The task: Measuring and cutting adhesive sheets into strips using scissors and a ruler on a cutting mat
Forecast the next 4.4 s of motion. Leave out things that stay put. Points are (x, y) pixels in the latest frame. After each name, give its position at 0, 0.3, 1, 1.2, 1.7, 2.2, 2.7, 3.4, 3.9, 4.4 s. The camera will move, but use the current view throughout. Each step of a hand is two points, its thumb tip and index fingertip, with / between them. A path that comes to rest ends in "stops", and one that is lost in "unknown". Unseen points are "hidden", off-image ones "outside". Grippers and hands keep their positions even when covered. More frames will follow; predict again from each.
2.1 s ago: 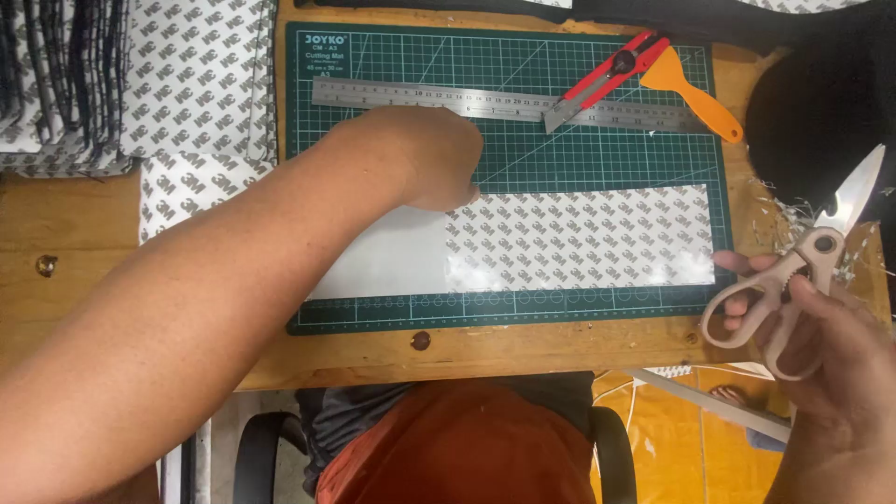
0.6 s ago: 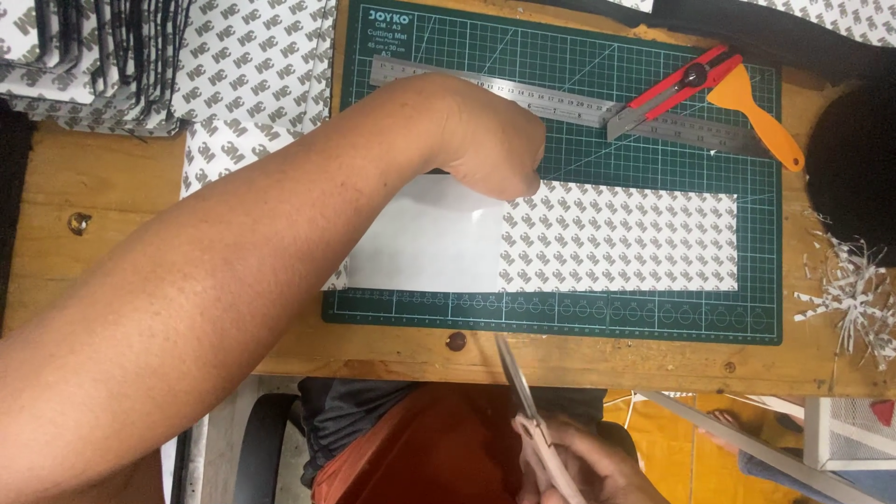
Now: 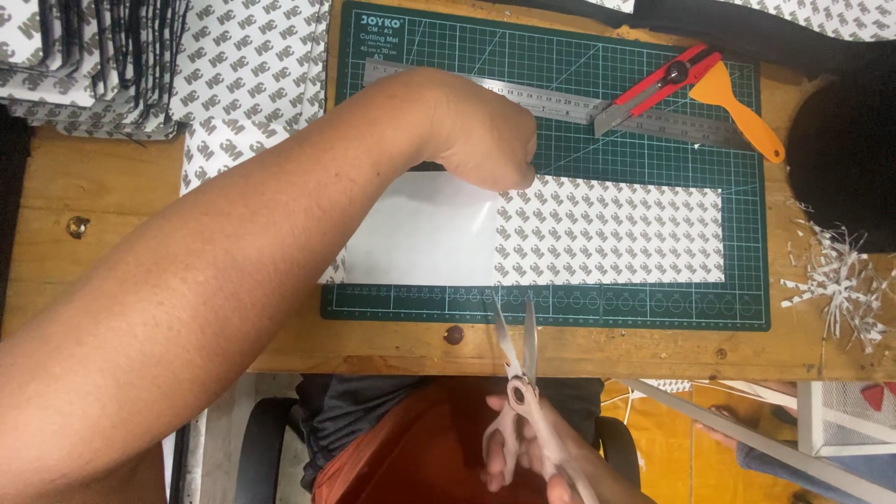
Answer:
beige-handled scissors: (522, 396) (506, 365) (492, 336) (492, 332) (491, 328) (490, 324) stops
left hand: (521, 170)/(479, 191) (524, 164)/(483, 179) (523, 157)/(481, 167) (523, 157)/(482, 164) (521, 158)/(480, 166) (526, 159)/(481, 170) stops
right hand: (567, 488)/(494, 396) (531, 431)/(473, 364) (506, 396)/(463, 351) (504, 389)/(460, 347) (500, 390)/(460, 335) (503, 394)/(459, 336) (501, 383)/(459, 333) stops

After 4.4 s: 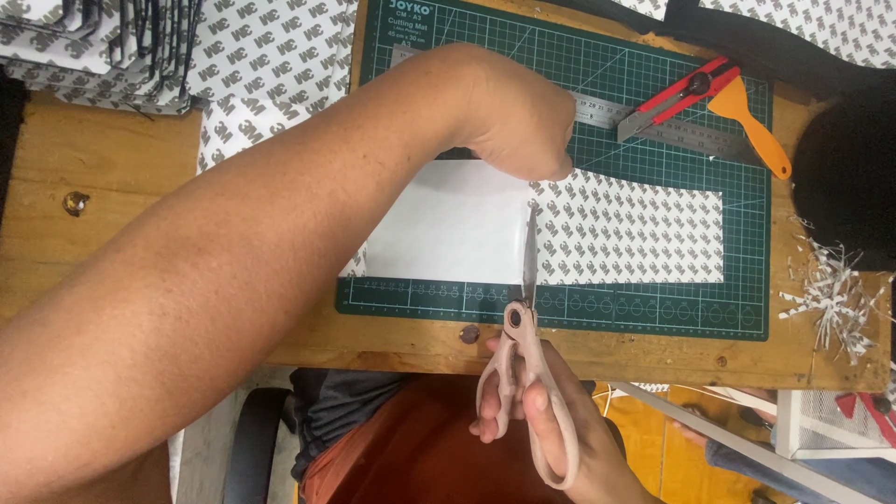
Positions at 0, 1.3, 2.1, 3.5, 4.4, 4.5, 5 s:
left hand: (564, 165)/(513, 175) (562, 167)/(516, 173) (553, 161)/(514, 171) (540, 157)/(515, 167) (568, 167)/(517, 161) (553, 182)/(512, 174) (544, 179)/(512, 170)

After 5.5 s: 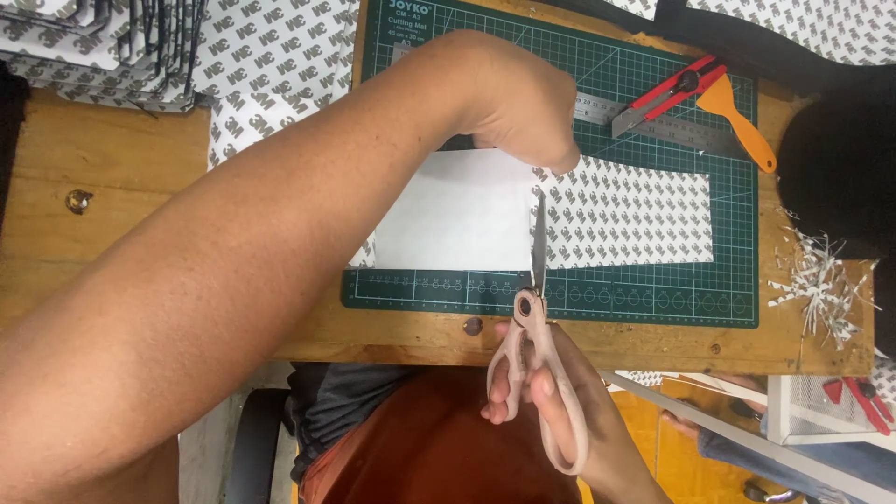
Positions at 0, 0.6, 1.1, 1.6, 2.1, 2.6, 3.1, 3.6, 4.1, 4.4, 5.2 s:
beige-handled scissors: (529, 315) (533, 285) (533, 277) stops
right hand: (539, 375)/(493, 343) (534, 328)/(491, 290) (541, 315)/(492, 286) (539, 313)/(488, 292) (536, 317)/(487, 293) (536, 317)/(488, 295) (537, 320)/(490, 298) stops

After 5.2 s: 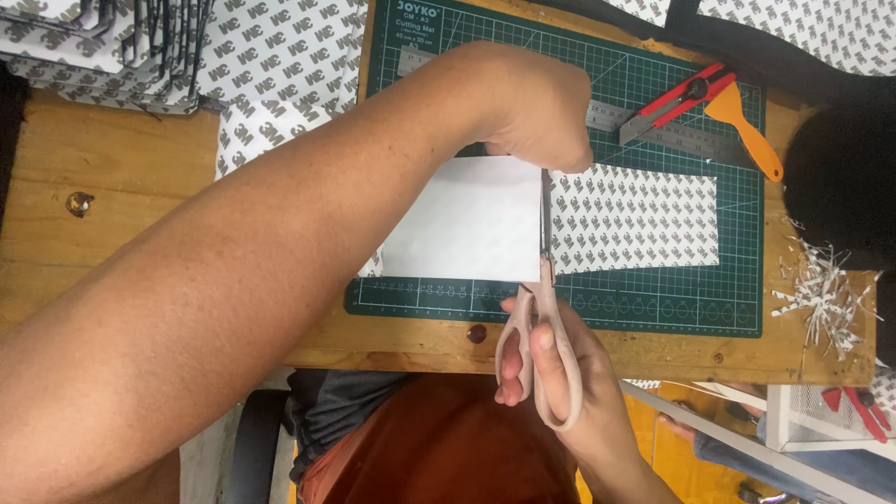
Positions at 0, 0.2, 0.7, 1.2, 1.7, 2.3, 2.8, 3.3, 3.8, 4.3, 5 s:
beige-handled scissors: (543, 288) (543, 287) (546, 279) (546, 278) (555, 279) (529, 307) (680, 328) (788, 235) (766, 226) hidden hidden
3M-printed adhesive strip: (634, 218) (635, 217) (641, 216) (646, 216) (649, 218) (670, 188) (652, 183) (650, 181) (636, 188) (632, 195) (635, 199)
left hand: (554, 154)/(532, 149) (555, 153)/(535, 148) (575, 152)/(553, 144) (548, 147)/(552, 153) (543, 157)/(554, 160) (587, 142)/(579, 175) (581, 156)/(553, 174) (578, 143)/(583, 133) (582, 121)/(585, 120) (589, 110)/(598, 122) unknown
right hand: (538, 332)/(500, 305) (536, 329)/(500, 305) (544, 330)/(511, 299) (542, 324)/(514, 294) (549, 328)/(522, 299) (516, 379)/(517, 307) (677, 411)/(671, 341) (775, 286)/(808, 236) (775, 267)/(787, 235) (705, 216)/(736, 146) (706, 211)/(708, 159)

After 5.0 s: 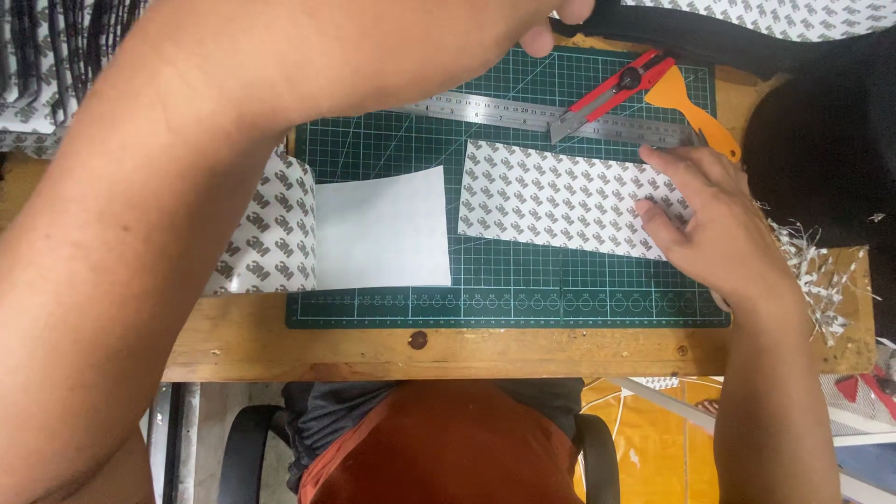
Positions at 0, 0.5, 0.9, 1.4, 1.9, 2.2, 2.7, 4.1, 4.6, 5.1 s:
3M-printed adhesive strip: (581, 200) (581, 200) (581, 200) (581, 200) (581, 200) (581, 200) (581, 200) (582, 200) (592, 115) (533, 60)
roll of 3M adhesive tape: (252, 224) (252, 224) (252, 224) (252, 224) (229, 222) (212, 221) (219, 223) (238, 228) stops
right hand: (645, 207)/(645, 154) (620, 232)/(626, 180) (575, 266)/(589, 221) (597, 245)/(608, 209) (599, 242)/(611, 210) (621, 232)/(644, 195) (621, 228)/(655, 162) (652, 215)/(681, 168) (721, 137)/(720, 123) (678, 64)/(718, 3)

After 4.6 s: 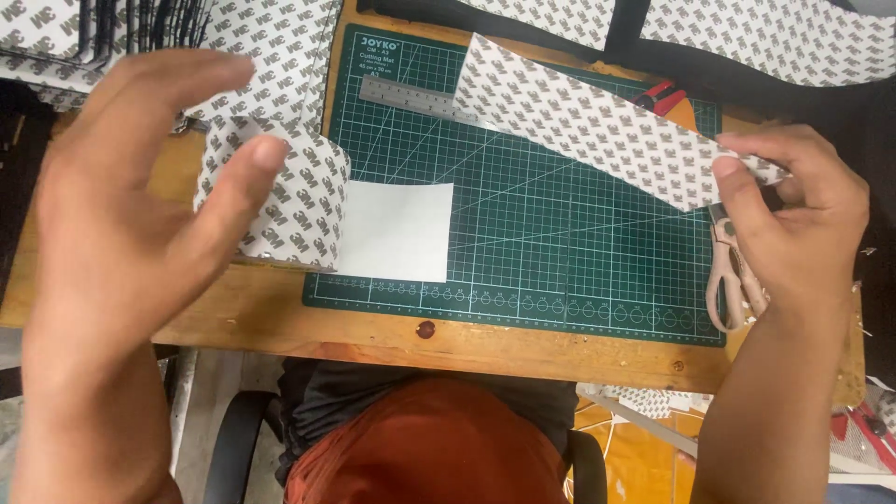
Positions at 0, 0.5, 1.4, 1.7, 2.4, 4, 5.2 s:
3M-printed adhesive strip: (609, 129) (559, 69) (534, 68) (533, 67) (526, 67) hidden hidden
roll of 3M adhesive tape: (274, 195) (274, 195) (274, 195) (274, 195) (274, 195) (274, 195) (233, 196)
left hand: (269, 139)/(249, 72) (411, 36)/(398, 44) (378, 4)/outside (377, 7)/(378, 14) outside/(385, 24) unknown
right hand: (728, 156)/(728, 144) (693, 85)/(732, 33) (678, 124)/(692, 94) (672, 111)/(685, 88) (639, 116)/(657, 103) (456, 219)/(458, 235) (476, 231)/(480, 249)

